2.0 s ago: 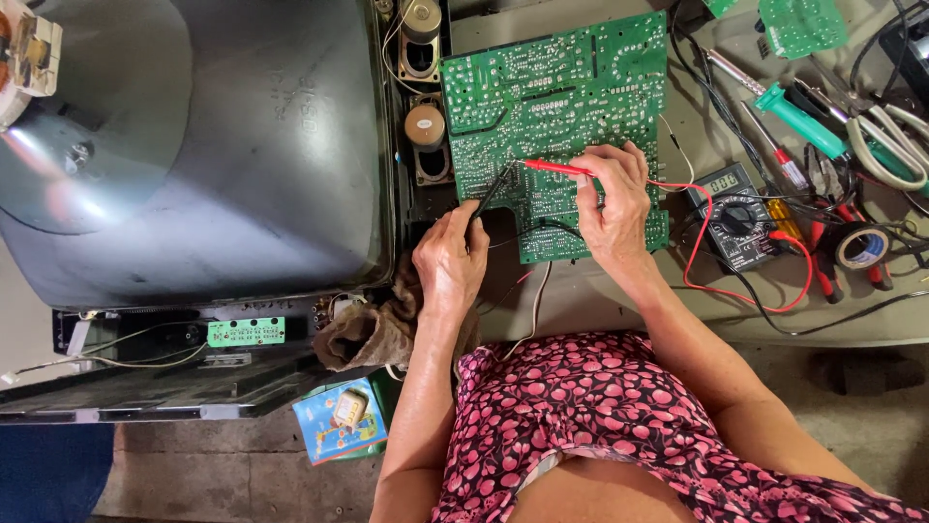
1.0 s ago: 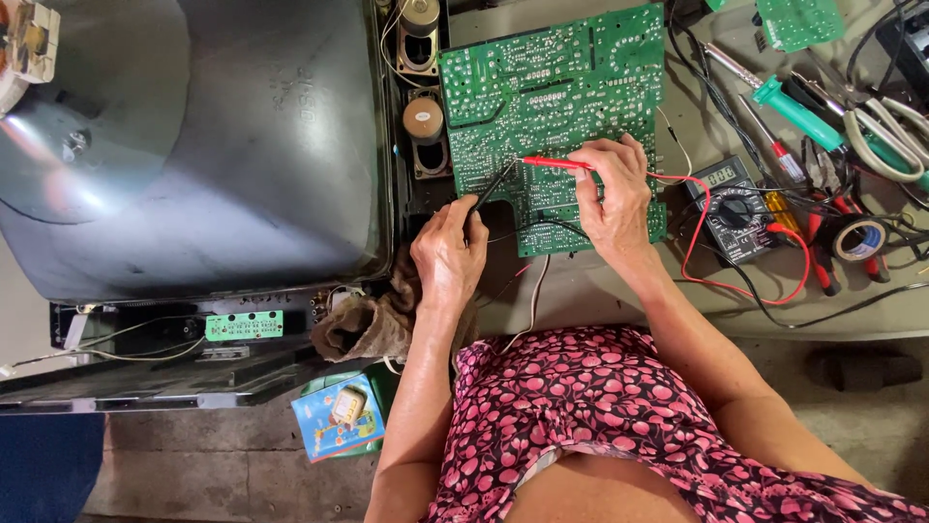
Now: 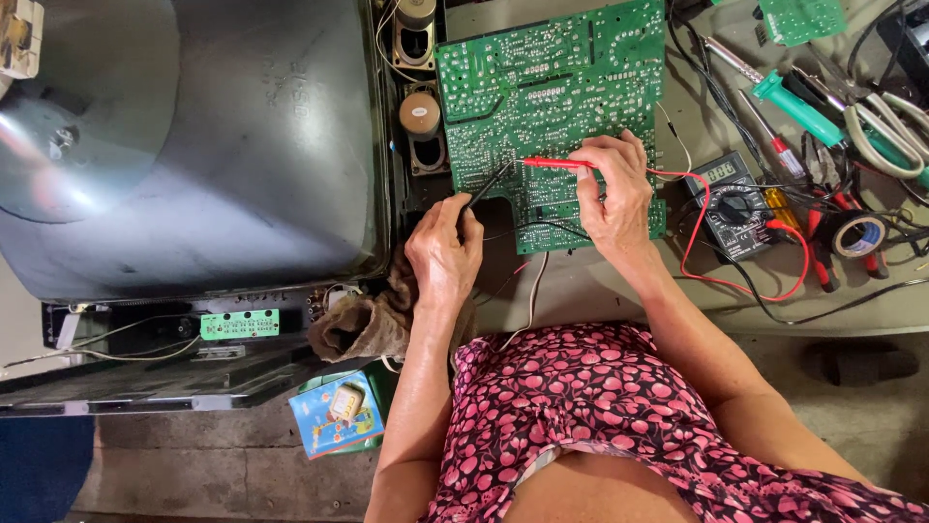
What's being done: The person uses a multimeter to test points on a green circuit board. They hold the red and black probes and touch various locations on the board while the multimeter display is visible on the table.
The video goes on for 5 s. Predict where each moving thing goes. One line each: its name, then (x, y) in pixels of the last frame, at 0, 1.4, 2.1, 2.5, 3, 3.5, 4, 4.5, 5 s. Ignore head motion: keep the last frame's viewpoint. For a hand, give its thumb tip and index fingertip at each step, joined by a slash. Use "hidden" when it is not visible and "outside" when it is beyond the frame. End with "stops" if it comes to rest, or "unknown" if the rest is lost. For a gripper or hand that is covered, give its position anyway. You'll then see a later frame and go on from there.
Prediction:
red multimeter probe: (559, 163) (559, 170) (551, 162) (548, 161) (547, 163) (547, 165) (548, 167) (546, 172) (544, 177)
right hand: (583, 163)/(573, 160) (581, 169)/(569, 165) (570, 167)/(560, 158) (568, 167)/(556, 154) (569, 169)/(554, 158) (571, 167)/(557, 160) (569, 170)/(555, 162) (569, 172)/(557, 166) (568, 175)/(555, 172)

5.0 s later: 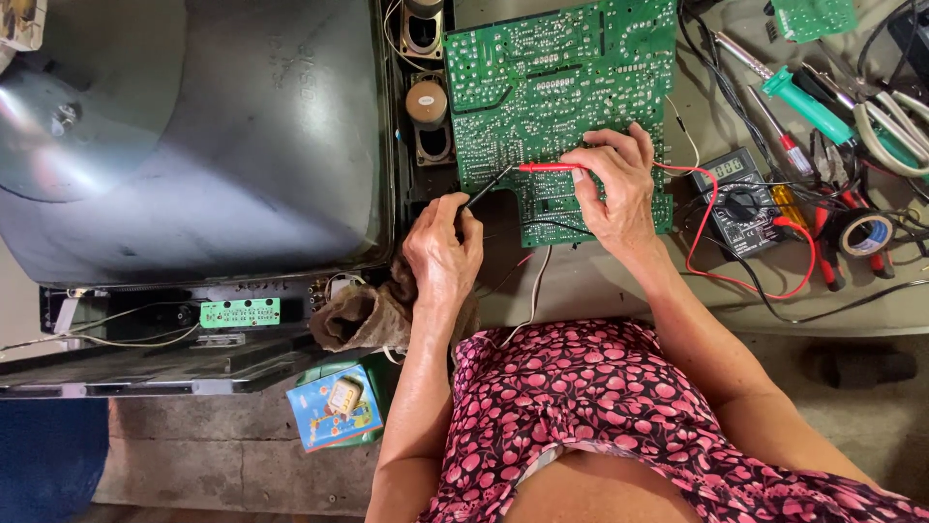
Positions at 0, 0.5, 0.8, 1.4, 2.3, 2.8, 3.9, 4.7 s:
red multimeter probe: (553, 167) (549, 167) (549, 167) (547, 161) (539, 148) (534, 149) (525, 144) (527, 142)
black multimeter probe: (486, 189) (483, 190) (483, 190) (477, 185) (467, 177) (470, 175) (463, 172) (464, 167)
left hand: (461, 212)/(468, 202) (460, 212)/(465, 205) (459, 211)/(465, 204) (456, 211)/(460, 202) (454, 205)/(455, 193) (455, 203)/(457, 192) (450, 201)/(452, 187) (453, 199)/(452, 183)
right hand: (578, 166)/(564, 162) (575, 166)/(561, 163) (573, 165)/(559, 160) (570, 165)/(556, 158) (559, 152)/(548, 144) (555, 152)/(543, 144) (547, 148)/(535, 139) (547, 147)/(535, 135)

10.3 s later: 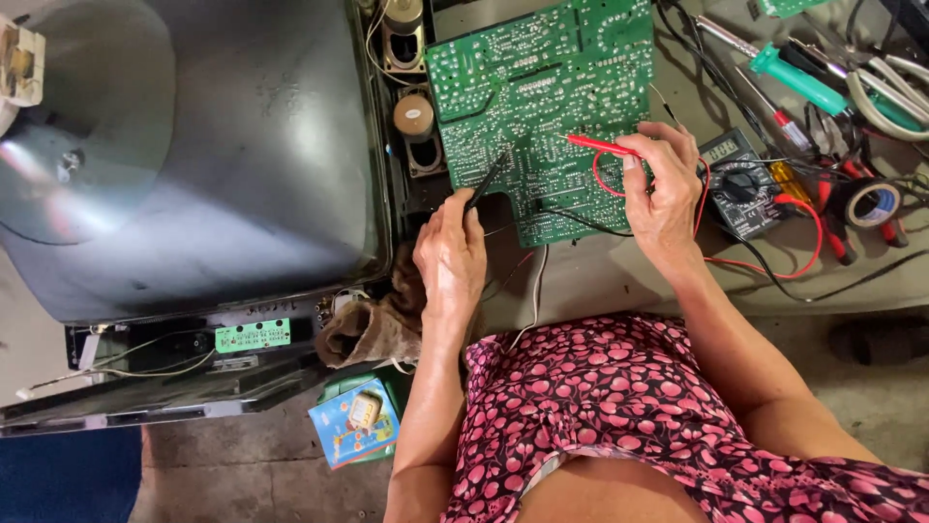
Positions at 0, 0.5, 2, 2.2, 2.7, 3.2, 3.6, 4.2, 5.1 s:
red multimeter probe: (602, 145) (582, 154) (587, 158) (586, 157) (586, 154) (588, 155) (593, 154) (590, 156) (589, 161)
black multimeter probe: (485, 183) (505, 185) (511, 184) (511, 185) (510, 181) (514, 181) stops
left hand: (470, 212)/(473, 194) (491, 213)/(493, 197) (495, 210)/(499, 196) (497, 211)/(502, 196) (497, 208)/(500, 192) (500, 207)/(503, 194) stops
right hand: (628, 154)/(616, 144) (607, 163)/(595, 152) (612, 163)/(597, 156) stops

